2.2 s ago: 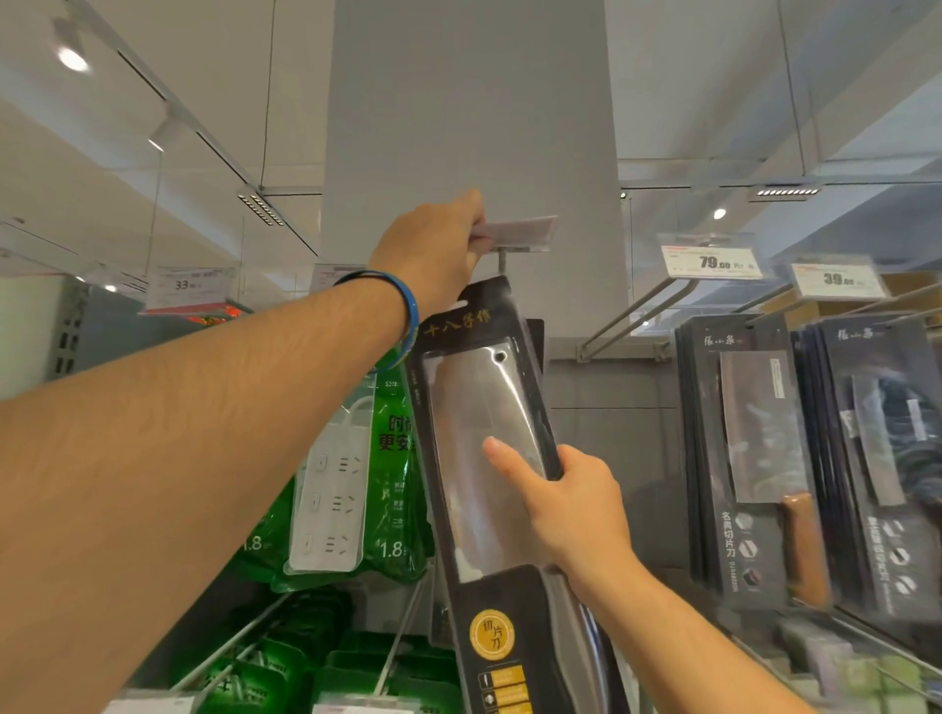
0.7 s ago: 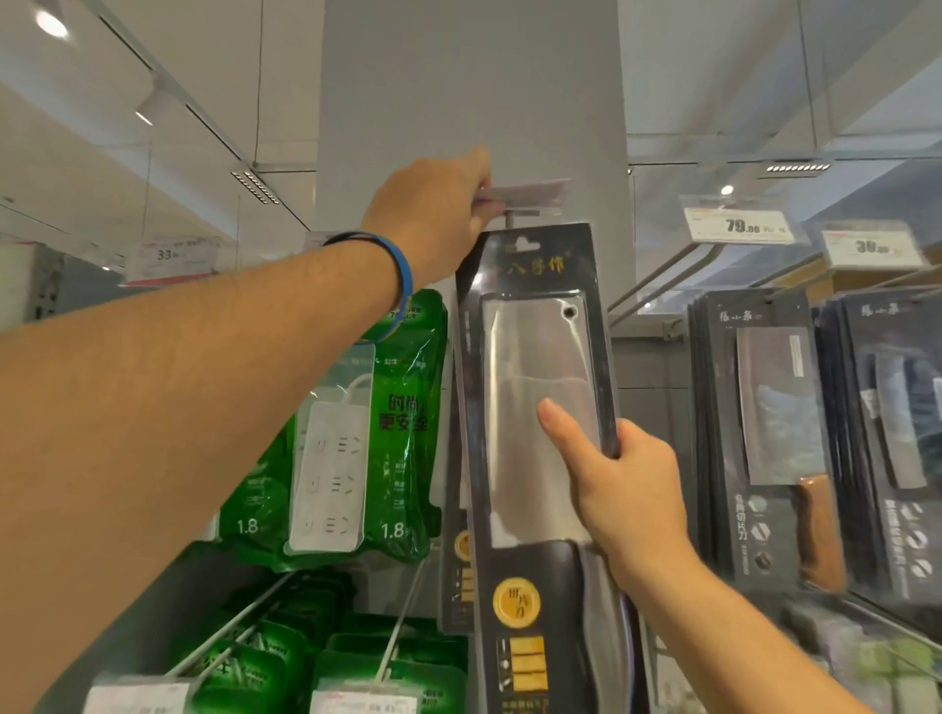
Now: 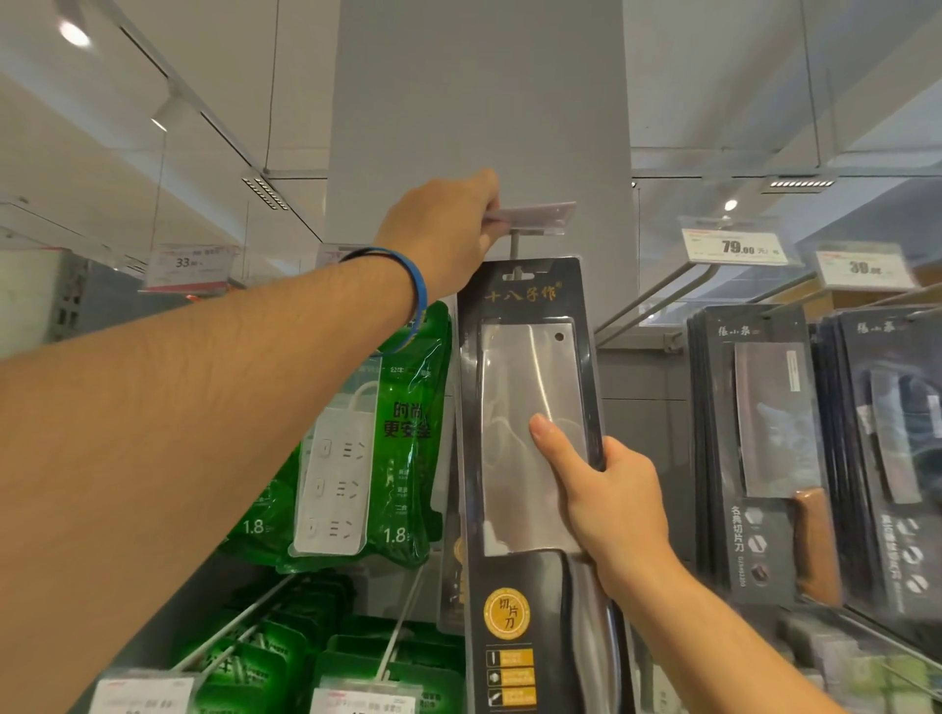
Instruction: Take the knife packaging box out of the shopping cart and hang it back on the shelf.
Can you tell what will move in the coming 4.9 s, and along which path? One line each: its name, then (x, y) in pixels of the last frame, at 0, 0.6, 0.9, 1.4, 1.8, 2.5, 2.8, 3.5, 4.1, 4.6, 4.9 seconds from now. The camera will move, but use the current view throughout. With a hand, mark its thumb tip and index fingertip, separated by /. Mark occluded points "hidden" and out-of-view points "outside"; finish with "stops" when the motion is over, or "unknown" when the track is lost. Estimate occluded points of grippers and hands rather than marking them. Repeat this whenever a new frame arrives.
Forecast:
steel-handled cleaver in black package: (539, 508) (535, 515) (529, 510) (516, 480) (512, 467) (503, 595) hidden hidden hidden hidden hidden
clear plastic price tag holder: (530, 218) (530, 216) (530, 218) (528, 235) (532, 237) hidden hidden hidden hidden hidden hidden
left hand: (504, 213)/(484, 211) (505, 214)/(484, 210) (505, 214)/(487, 214) (499, 231)/(491, 225) (499, 266)/(493, 235) outside unknown
right hand: (533, 423)/(554, 467) (537, 425)/(557, 457) (530, 421)/(550, 471) (516, 416)/(548, 436) (518, 436)/(553, 461) outside unknown

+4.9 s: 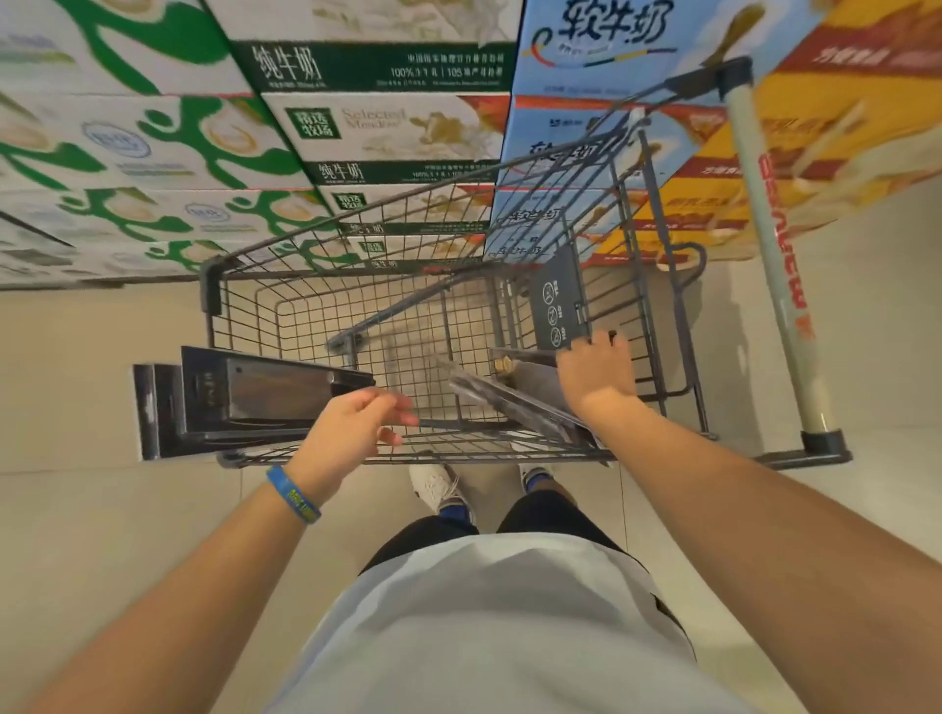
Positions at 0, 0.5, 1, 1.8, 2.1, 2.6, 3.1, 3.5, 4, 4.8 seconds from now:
steel-handled cleaver in black package: (536, 377) (550, 380) (497, 276) (342, 396) (352, 374) (347, 256) outside outside (418, 208) outside
steel-handled cleaver in black package: (515, 409) (515, 409) (515, 409) (508, 403) (511, 376) (442, 284) (440, 157) (478, 81) (679, 231) outside
left hand: (389, 396)/(411, 402) (431, 404)/(451, 411) (468, 325)/(415, 238) (330, 336)/(323, 379) (342, 325)/(327, 370) (362, 215)/(363, 252) (356, 11)/(321, 3) (313, 46)/(360, 66) (400, 128)/(387, 221) unknown
right hand: (574, 365)/(572, 355) (567, 377)/(564, 377) (525, 231)/(523, 251) (556, 447)/(582, 448) (528, 353)/(543, 369) outside/(548, 32) outside (458, 40)/(513, 9) (691, 178)/(738, 157) unknown

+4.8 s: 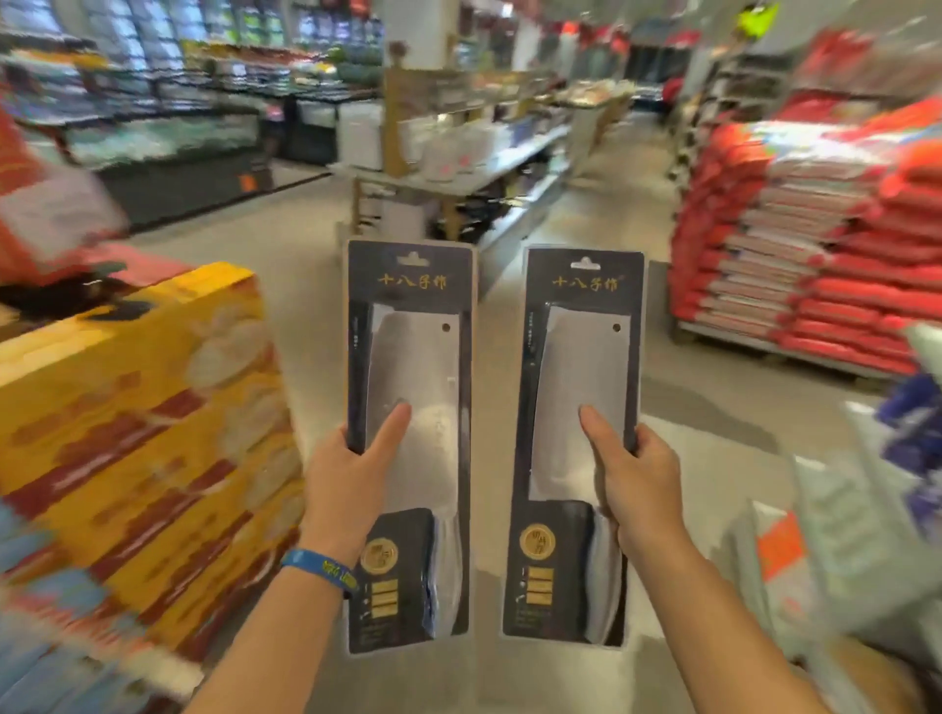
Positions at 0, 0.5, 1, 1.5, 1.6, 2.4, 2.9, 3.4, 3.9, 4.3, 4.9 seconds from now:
steel-handled cleaver in black package: (411, 445) (746, 432) outside outside outside hidden hidden hidden hidden hidden hidden
steel-handled cleaver in black package: (575, 442) (939, 506) outside outside hidden hidden hidden hidden hidden hidden hidden
left hand: (405, 408)/(390, 440) (817, 372)/(766, 402) outside outside outside unknown
right hand: (587, 410)/(592, 418) outside outside unknown

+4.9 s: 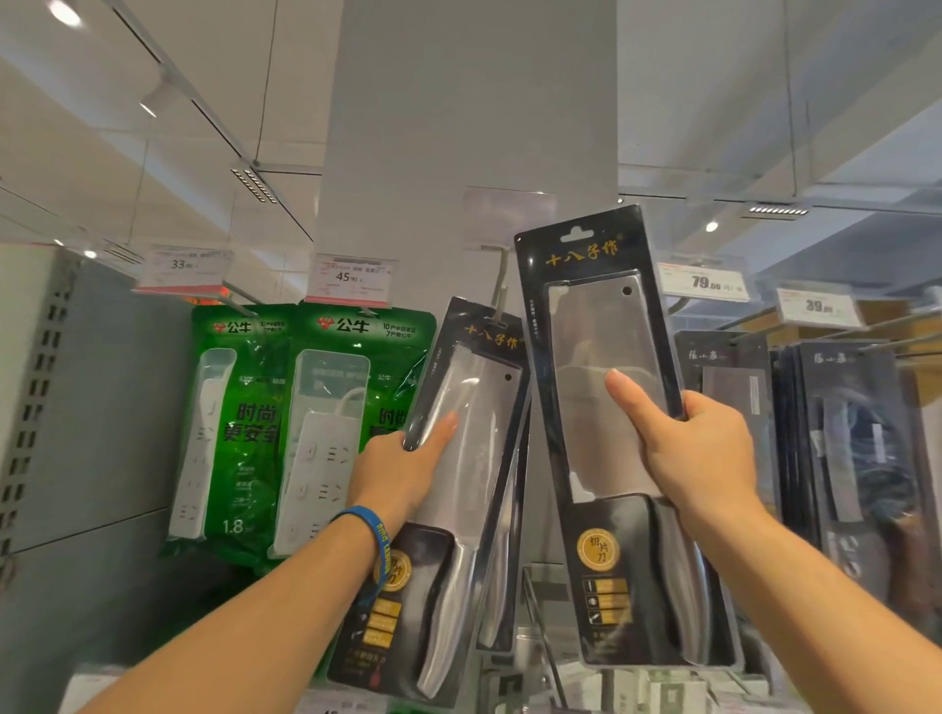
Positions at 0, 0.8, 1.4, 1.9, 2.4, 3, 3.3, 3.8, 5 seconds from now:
steel-handled cleaver in black package: (446, 498) (489, 486) (388, 499) stops
steel-handled cleaver in black package: (618, 442) (637, 460) (613, 473) (554, 519) (493, 554) (527, 515) (517, 517) (509, 558) (507, 518)
clear plastic price tag holder: (509, 215) (509, 215) (510, 215) (506, 228) (506, 232) (509, 237) stops
left hand: (452, 413)/(429, 467) (474, 409)/(438, 413) (507, 217)/(489, 185) (496, 225)/(475, 225) (494, 232)/(471, 242) (492, 238)/(474, 234) stops
right hand: (618, 370)/(667, 441) (627, 384)/(689, 450) (610, 390)/(657, 441) (551, 434)/(604, 502) (491, 492)/(559, 555) (522, 442)/(577, 504) (519, 439)/(578, 516) (514, 476)/(575, 549) (511, 435)/(543, 501)

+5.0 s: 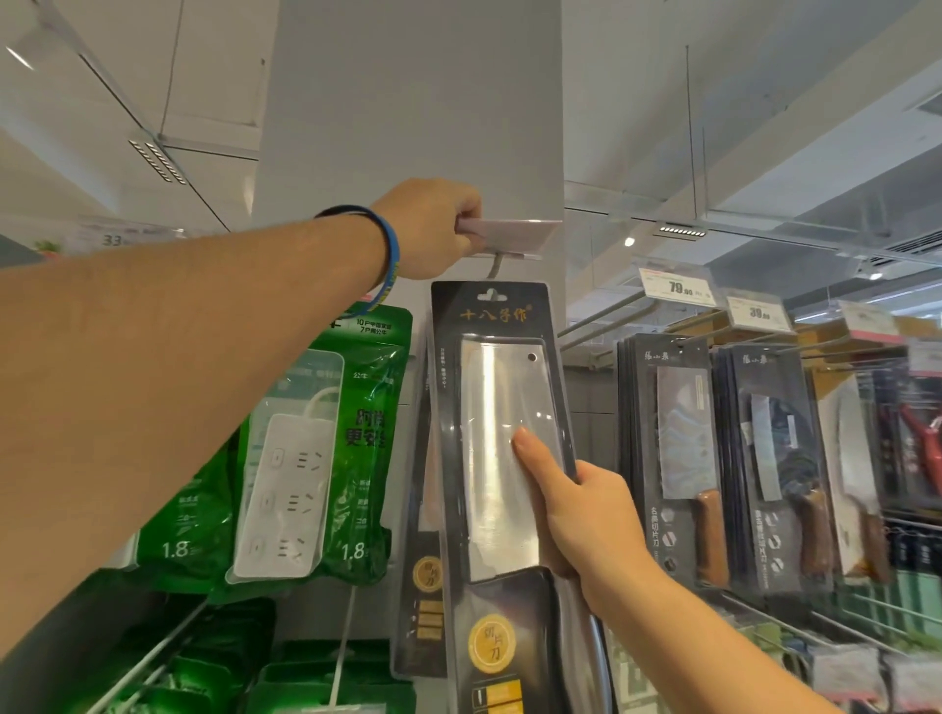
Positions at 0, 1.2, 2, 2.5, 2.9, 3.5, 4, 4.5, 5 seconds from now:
steel-handled cleaver in black package: (512, 515) (461, 494) hidden hidden hidden hidden hidden hidden hidden
clear plastic price tag holder: (509, 236) (510, 256) hidden hidden hidden hidden hidden hidden hidden
left hand: (484, 235)/(474, 230) (476, 281)/(477, 252) outside unknown
right hand: (519, 431)/(541, 497) (484, 462)/(517, 490) unknown

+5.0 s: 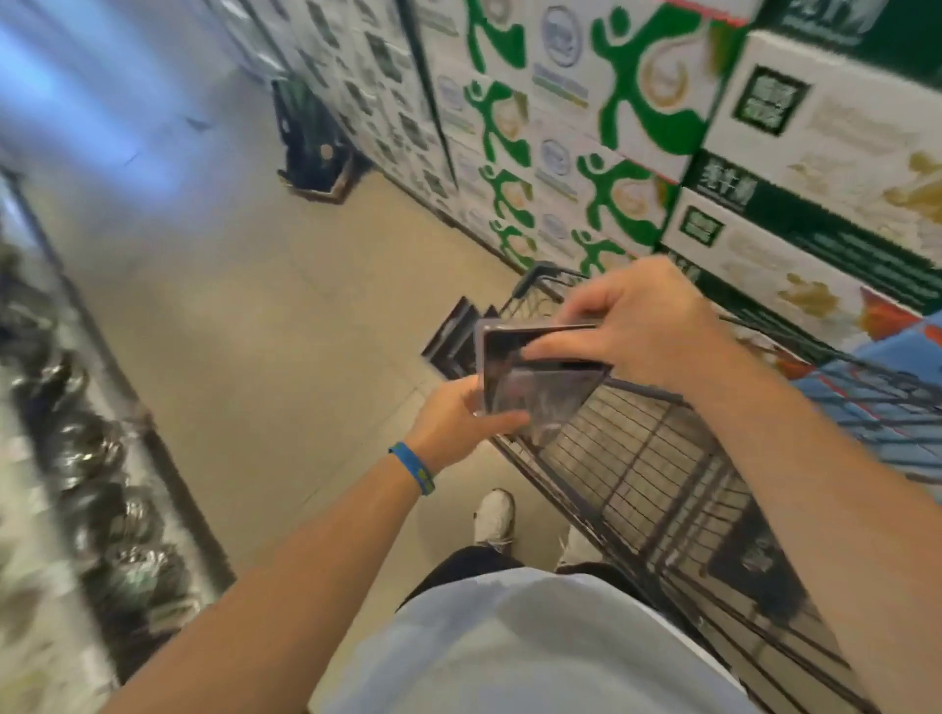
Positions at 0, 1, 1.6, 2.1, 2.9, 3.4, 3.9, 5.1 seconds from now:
steel-handled cleaver in black package: (533, 375) (375, 423) (373, 446) (367, 447) (185, 713) outside hidden hidden
black-handled cleaver in dark package: (471, 350) (471, 350) (508, 402) (502, 405) (270, 509) outside hidden hidden
left hand: (531, 416)/(527, 388) (361, 396)/(357, 415) (364, 434)/(361, 430) (360, 425)/(352, 428) outside unknown
right hand: (512, 347)/(535, 339) (477, 372)/(509, 315) (500, 400)/(512, 372) (513, 411)/(518, 415) (182, 542)/(213, 494) outside unknown

